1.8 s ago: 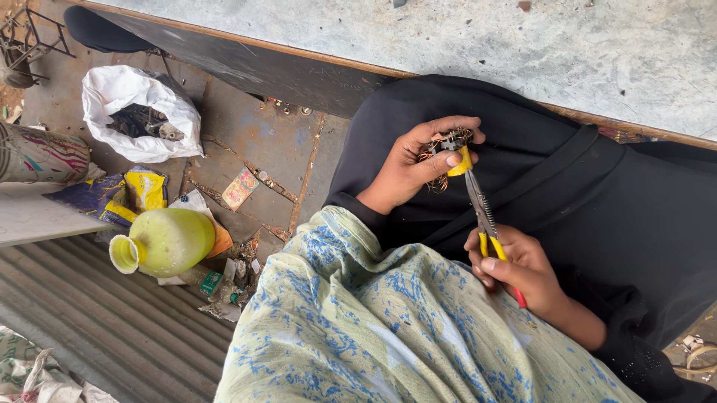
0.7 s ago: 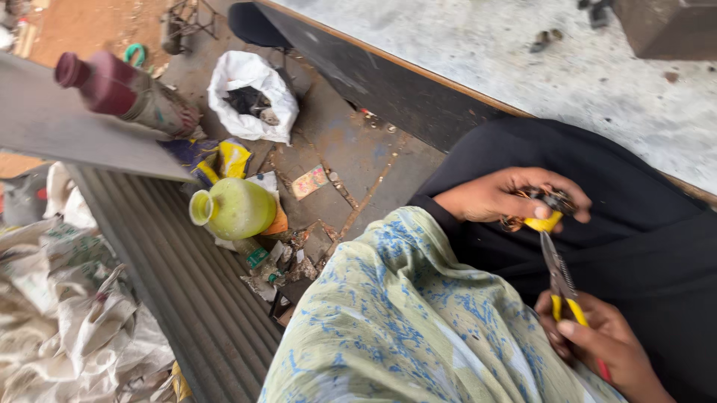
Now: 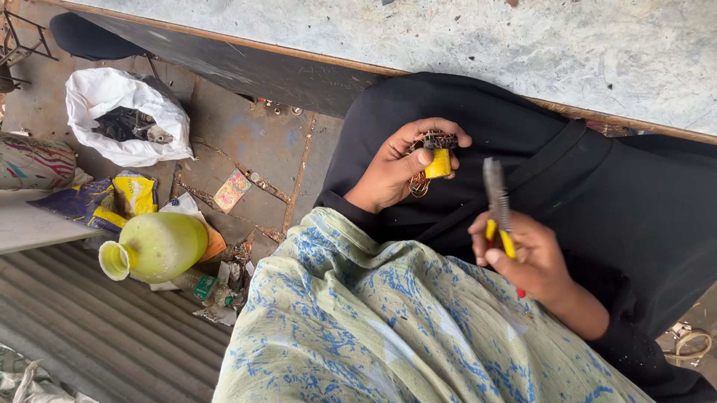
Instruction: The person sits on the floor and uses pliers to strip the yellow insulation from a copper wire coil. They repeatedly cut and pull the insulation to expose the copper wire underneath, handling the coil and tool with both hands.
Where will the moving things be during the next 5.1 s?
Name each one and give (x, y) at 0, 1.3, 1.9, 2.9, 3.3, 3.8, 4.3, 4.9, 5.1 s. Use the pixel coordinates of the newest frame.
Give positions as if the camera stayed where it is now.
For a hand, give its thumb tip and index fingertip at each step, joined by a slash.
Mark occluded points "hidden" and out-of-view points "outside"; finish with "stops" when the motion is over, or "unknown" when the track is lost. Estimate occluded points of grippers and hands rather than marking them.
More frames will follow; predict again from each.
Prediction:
copper wire coil wrapped in yellow tape: (435, 158) (439, 163) (437, 158) (437, 157) (441, 160) (452, 173) (476, 164) (484, 169) (487, 170)
pliers with yellow and red handles: (501, 221) (481, 204) (481, 199) (484, 200) (495, 205) (614, 57) hidden hidden hidden
left hand: (429, 157)/(454, 134) (437, 158)/(461, 130) (435, 149)/(458, 126) (436, 148)/(456, 125) (438, 153)/(460, 128) (448, 163)/(470, 141) (474, 157)/(491, 133) (488, 169)/(500, 144) (490, 172)/(504, 145)
right hand: (491, 250)/(481, 226) (488, 228)/(496, 189) (491, 212)/(502, 191) (496, 217)/(504, 195) (483, 224)/(487, 197) (575, 81)/(568, 81) (496, 173)/(500, 166) (502, 179)/(512, 177) (503, 179)/(515, 178)

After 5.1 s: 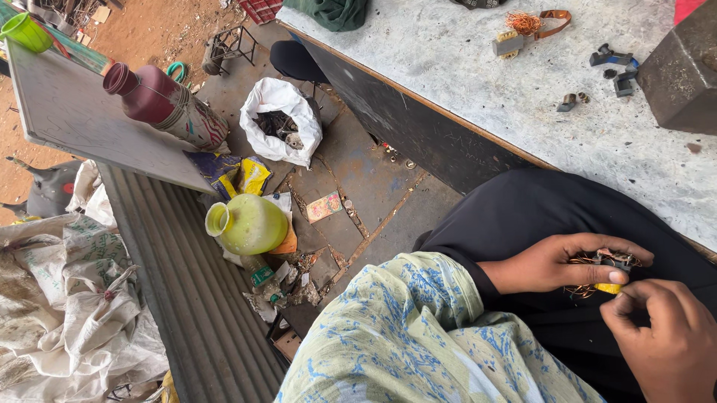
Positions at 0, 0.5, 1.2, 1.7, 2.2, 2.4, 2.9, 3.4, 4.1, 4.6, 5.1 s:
copper wire coil wrapped in yellow tape: (607, 276) (614, 281) (631, 290) (628, 274) (616, 256) (612, 254) (634, 285) (639, 288) (635, 298) (630, 294) (611, 279)
small strip of yellow insulation tape: hidden hidden hidden hidden (656, 323) (688, 308) hidden hidden hidden hidden hidden
left hand: (615, 279)/(637, 261) (611, 286)/(634, 263) (614, 298)/(642, 269) (607, 280)/(625, 249) (608, 263)/(613, 234) (603, 253)/(619, 231) (620, 305)/(635, 266) (618, 310)/(642, 277) (616, 315)/(649, 287) (618, 288)/(646, 273) (602, 261)/(635, 265)
right hand: (619, 292)/(635, 297) (641, 295)/(634, 285) (670, 296)/(658, 303) (638, 294)/(622, 288) (645, 319)/(650, 307) (665, 309)/(696, 289) (634, 304)/(653, 289) (661, 305)/(667, 291) (663, 308)/(668, 313) (665, 313)/(664, 311) (651, 290)/(651, 278)

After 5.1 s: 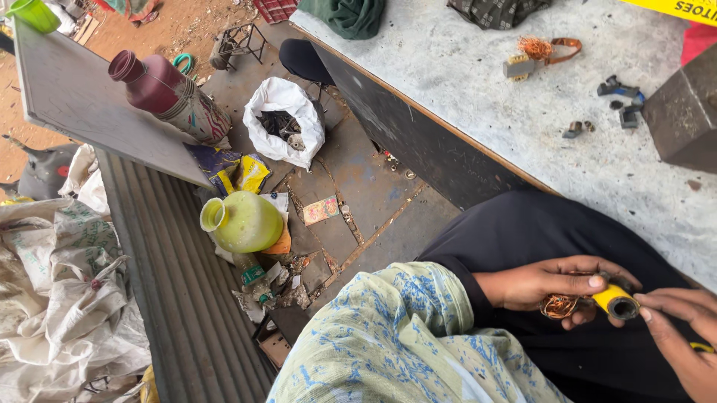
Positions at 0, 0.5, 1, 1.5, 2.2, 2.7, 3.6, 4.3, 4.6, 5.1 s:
copper wire coil wrapped in yellow tape: (607, 298) (614, 303) (617, 323) (630, 322) (621, 336) (621, 294) (412, 135) (554, 162) (586, 176) (567, 159)
left hand: (599, 278)/(631, 286) (609, 282)/(640, 291) (613, 309)/(641, 309) (615, 342)/(641, 308) (610, 351)/(641, 333) (608, 317)/(627, 293) (390, 143)/(402, 114) (521, 146)/(554, 139) (571, 169)/(586, 153) (548, 149)/(574, 149)
right hand: (644, 313)/(645, 301) (630, 320)/(649, 312) (680, 326)/(687, 325) (664, 331)/(661, 328) (655, 347)/(657, 338) (660, 298)/(664, 294) (689, 252)/(690, 255) (604, 232)/(593, 226) (610, 232)/(602, 228) (611, 223)/(607, 220)

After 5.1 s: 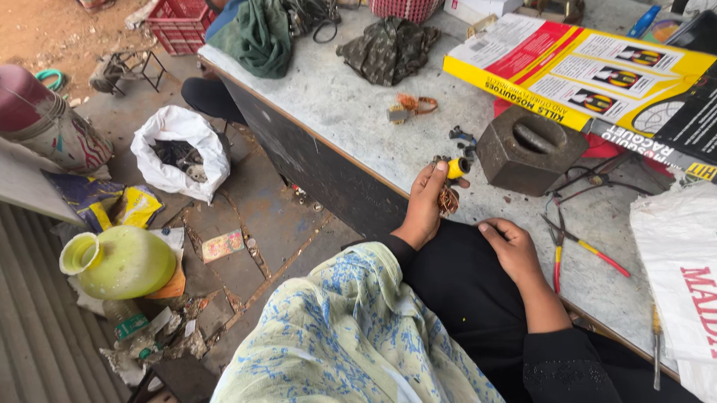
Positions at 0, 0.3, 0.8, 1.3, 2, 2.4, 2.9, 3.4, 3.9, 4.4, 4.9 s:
copper wire coil wrapped in yellow tape: (454, 171) (450, 168) (461, 164) (458, 166) (466, 168) (465, 169) (461, 155) (492, 185) (495, 190) (503, 202) (505, 210)
left hand: (441, 162)/(458, 164) (436, 161)/(458, 167) (449, 155)/(460, 156) (457, 165)/(448, 157) (465, 164)/(458, 158) (453, 162)/(467, 166) (445, 146)/(465, 148) (490, 189)/(488, 173) (496, 205)/(498, 176) (496, 200)/(502, 183) (500, 202)/(505, 200)
right hand: (483, 228)/(480, 228) (485, 227)/(482, 226) (503, 219)/(498, 217) (481, 195)/(483, 197) (464, 207)/(467, 201) (472, 207)/(472, 197) (511, 175)/(493, 173) (530, 192)/(512, 184) (513, 200)/(511, 195) (527, 218)/(525, 217) (529, 223)/(526, 223)

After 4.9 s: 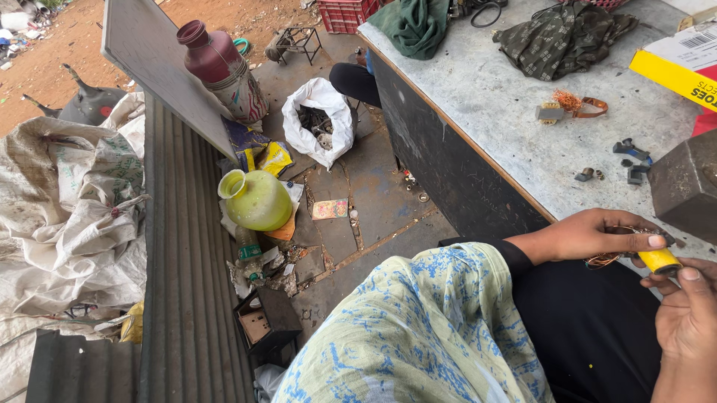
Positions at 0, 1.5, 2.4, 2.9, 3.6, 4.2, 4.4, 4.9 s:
copper wire coil wrapped in yellow tape: (652, 255) (642, 259) (639, 261) (637, 268) (647, 262) (644, 263) (646, 253) (627, 220)
left hand: (654, 242)/(657, 242) (649, 244)/(647, 250) (645, 246)/(648, 252) (646, 252)/(652, 263) (634, 266)/(649, 238) (637, 284)/(664, 249) (641, 271)/(658, 237) (622, 230)/(617, 203)
right hand: (683, 281)/(678, 279) (670, 282)/(672, 279) (663, 286)/(668, 284) (654, 289)/(663, 292) (663, 277)/(668, 273) (665, 277)/(668, 283) (661, 274)/(661, 279) (661, 280)/(669, 279)

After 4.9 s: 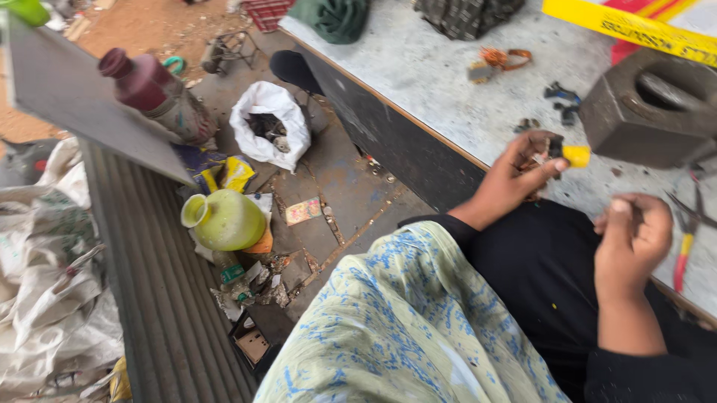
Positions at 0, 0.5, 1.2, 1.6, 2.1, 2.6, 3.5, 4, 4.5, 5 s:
copper wire coil wrapped in yellow tape: (566, 154) (577, 182) (574, 188) (569, 199) (567, 191) (571, 189) (532, 187) (548, 218) (536, 225) (531, 218)
pliers with yellow and red handles: (693, 227) (693, 227) (693, 227) (693, 227) (693, 227) (693, 227) (650, 252) (598, 263) (569, 256) (560, 250)
left hand: (562, 166)/(554, 139) (566, 200)/(584, 166) (564, 207)/(589, 181) (563, 211)/(592, 192) (565, 208)/(582, 174) (565, 206)/(576, 171) (529, 167)/(546, 167) (549, 193)/(574, 204) (557, 199)/(570, 217) (542, 182)/(560, 214)
right hand: (611, 203)/(617, 201) (592, 197)/(609, 181) (588, 197)/(598, 190) (583, 200)/(590, 195) (580, 209)/(594, 202) (574, 210)/(587, 206) (642, 289)/(684, 255) (588, 282)/(612, 243) (560, 274)/(584, 238) (562, 275)/(578, 242)

